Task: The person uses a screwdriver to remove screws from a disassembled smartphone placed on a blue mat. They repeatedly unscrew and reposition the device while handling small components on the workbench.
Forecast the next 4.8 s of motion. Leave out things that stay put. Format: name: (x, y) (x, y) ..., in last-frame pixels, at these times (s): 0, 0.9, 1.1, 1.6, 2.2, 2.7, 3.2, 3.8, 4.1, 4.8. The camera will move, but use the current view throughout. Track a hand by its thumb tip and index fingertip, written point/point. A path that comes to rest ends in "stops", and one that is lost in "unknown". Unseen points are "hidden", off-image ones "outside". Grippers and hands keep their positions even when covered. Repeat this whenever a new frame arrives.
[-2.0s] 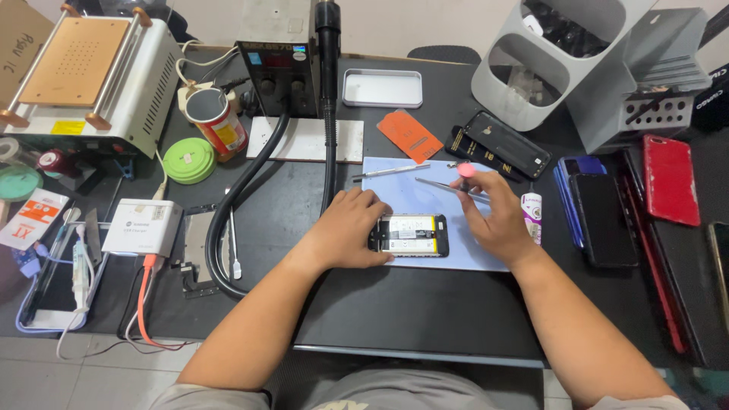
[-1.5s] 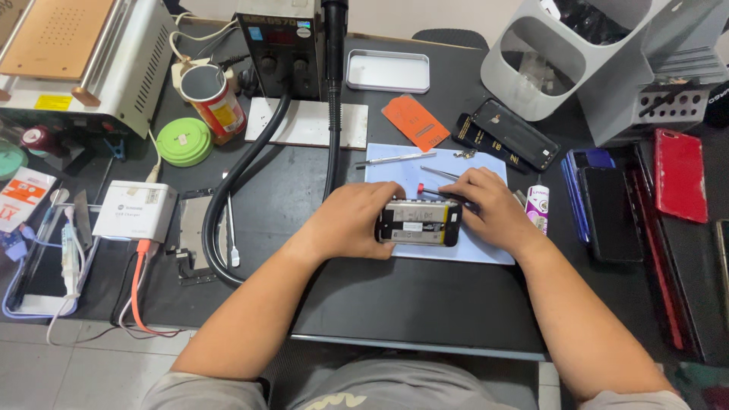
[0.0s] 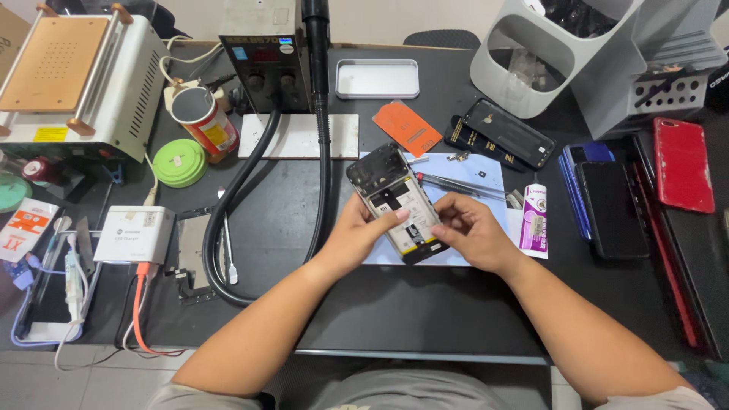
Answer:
opened smartphone with exposed battery: (400, 205) (376, 204) (378, 203) (381, 205) (380, 203) (387, 211) (394, 218) (407, 227) (412, 228) (418, 228)
precision screwdriver with red cap: (447, 186) (442, 183) (444, 185) (447, 181) (447, 192) (469, 175) (503, 157) (512, 153) (513, 152) (474, 175)
left hand: (403, 214)/(400, 191) (383, 198)/(374, 167) (381, 197)/(374, 169) (378, 193)/(382, 166) (381, 188)/(383, 168) (394, 197)/(396, 176) (411, 240)/(379, 182) (408, 253)/(421, 199) (409, 257)/(426, 193) (418, 252)/(421, 196)
right hand: (435, 229)/(430, 218) (442, 203)/(446, 191) (446, 200)/(451, 189) (447, 201)/(453, 188) (444, 204)/(446, 183) (465, 181)/(469, 172) (500, 162)/(548, 140) (511, 158)/(555, 133) (513, 155)/(556, 131) (474, 177)/(515, 156)

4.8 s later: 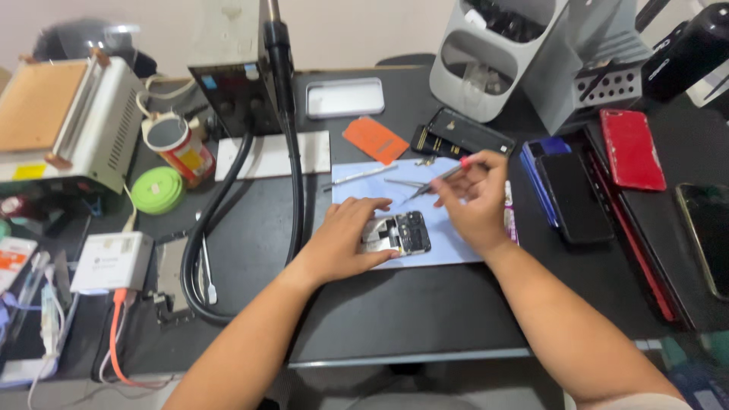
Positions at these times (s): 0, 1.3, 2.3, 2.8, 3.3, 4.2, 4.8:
precision screwdriver with red cap: (436, 181) (416, 205) (422, 201) (427, 196) (429, 192) (415, 206) (399, 210)
left hand: (391, 258)/(388, 204) (386, 230)/(385, 222) (379, 223)/(377, 220) (382, 220)/(381, 216) (381, 218)/(379, 212) (384, 265)/(378, 216) (383, 265)/(377, 217)
right hand: (436, 183)/(469, 160) (413, 215)/(442, 193) (420, 207)/(453, 187) (424, 200)/(460, 182) (428, 196)/(462, 177) (417, 208)/(434, 187) (407, 215)/(410, 197)

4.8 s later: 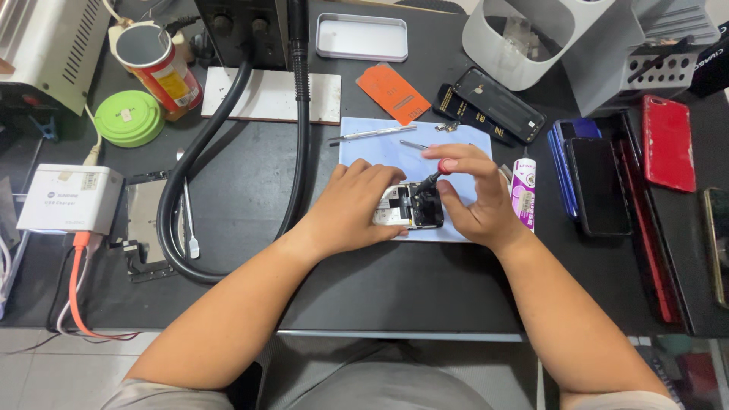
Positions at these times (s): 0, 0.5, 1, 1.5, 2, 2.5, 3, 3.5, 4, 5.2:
opened smartphone with exposed battery: (396, 206) (398, 206) (400, 206) (400, 208) (399, 209) (404, 205) (351, 146) (353, 141) (345, 138) (404, 186)
precision screwdriver with red cap: (432, 179) (437, 173) (433, 173) (436, 176) (428, 176) (476, 145) (421, 178) (417, 183) (420, 176) (461, 239)
left hand: (399, 236)/(400, 181) (389, 234)/(395, 172) (392, 234)/(396, 172) (391, 235)/(395, 176) (392, 239)/(394, 178) (387, 238)/(393, 186) (369, 157)/(354, 119) (363, 156)/(340, 113) (346, 154)/(361, 110) (399, 183)/(409, 179)
right hand: (436, 185)/(451, 166) (435, 182)/(455, 159) (430, 188)/(446, 165) (428, 193)/(448, 169) (423, 196)/(438, 168) (469, 155)/(480, 130) (431, 193)/(419, 175) (426, 194)/(417, 179) (431, 188)/(417, 172) (429, 208)/(433, 193)

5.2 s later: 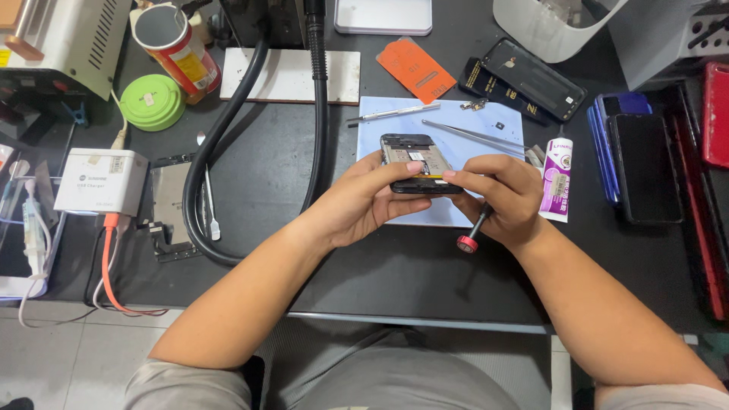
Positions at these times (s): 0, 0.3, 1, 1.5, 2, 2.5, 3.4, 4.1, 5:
opened smartphone with exposed battery: (419, 165) (436, 166) (428, 205) (409, 183) stops
precision screwdriver with red cap: (480, 222) (498, 228) (524, 195) (507, 116) (471, 139) (461, 145) stops
left hand: (413, 162)/(425, 157) (404, 152)/(389, 158) (427, 232)/(443, 174) (434, 226)/(422, 154) (433, 219)/(418, 159) stops
right hand: (446, 189)/(450, 173) (466, 187)/(473, 179) (476, 186)/(503, 157) (501, 119)/(524, 102) (464, 141)/(498, 114) (455, 147)/(480, 121) (449, 149)/(475, 119) (467, 143)/(484, 119) (461, 150)/(482, 121)

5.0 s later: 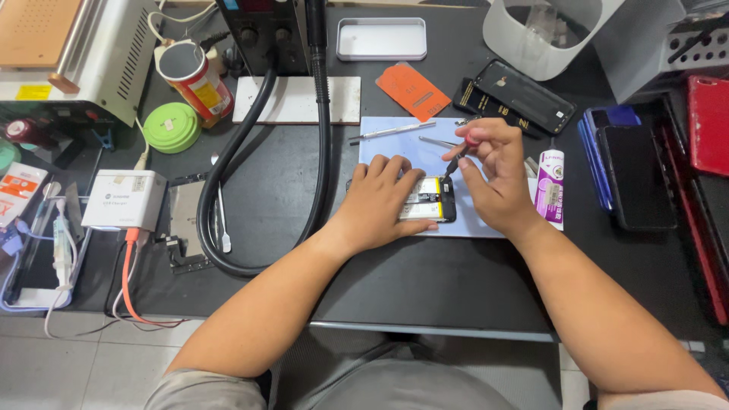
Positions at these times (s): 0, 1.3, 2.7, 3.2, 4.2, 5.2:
precision screwdriver with red cap: (458, 157) (459, 157) (456, 153) (455, 151) (468, 153) (488, 142)
left hand: (432, 229)/(418, 172) (430, 215)/(428, 178) (431, 216)/(427, 182) (431, 215)/(428, 182) (423, 187)/(419, 184) (429, 228)/(427, 174)
right hand: (457, 165)/(474, 138) (455, 169)/(471, 137) (450, 168)/(464, 129) (444, 173)/(465, 121) (449, 173)/(492, 130) (475, 149)/(514, 112)

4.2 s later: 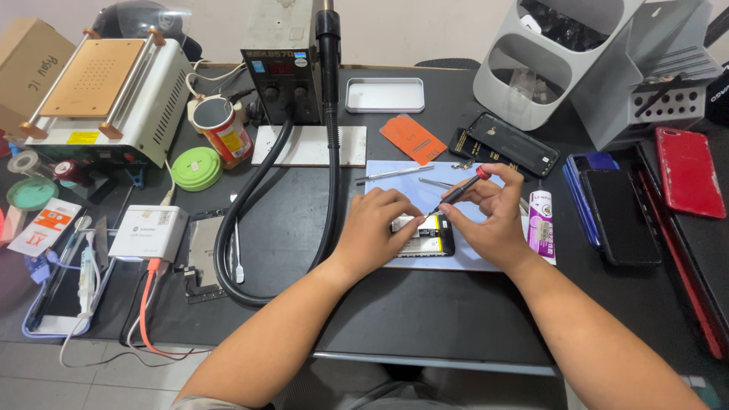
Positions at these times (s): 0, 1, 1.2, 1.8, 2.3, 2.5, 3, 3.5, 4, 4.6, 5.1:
precision screwdriver with red cap: (459, 191) (477, 182) (479, 184) (479, 176) (472, 189) stops
left hand: (421, 222)/(417, 219) (427, 260)/(424, 211) stops
right hand: (444, 209)/(478, 171) (467, 189)/(497, 157) (469, 187)/(500, 155) (477, 184)/(500, 158) (460, 196)/(492, 163) stops

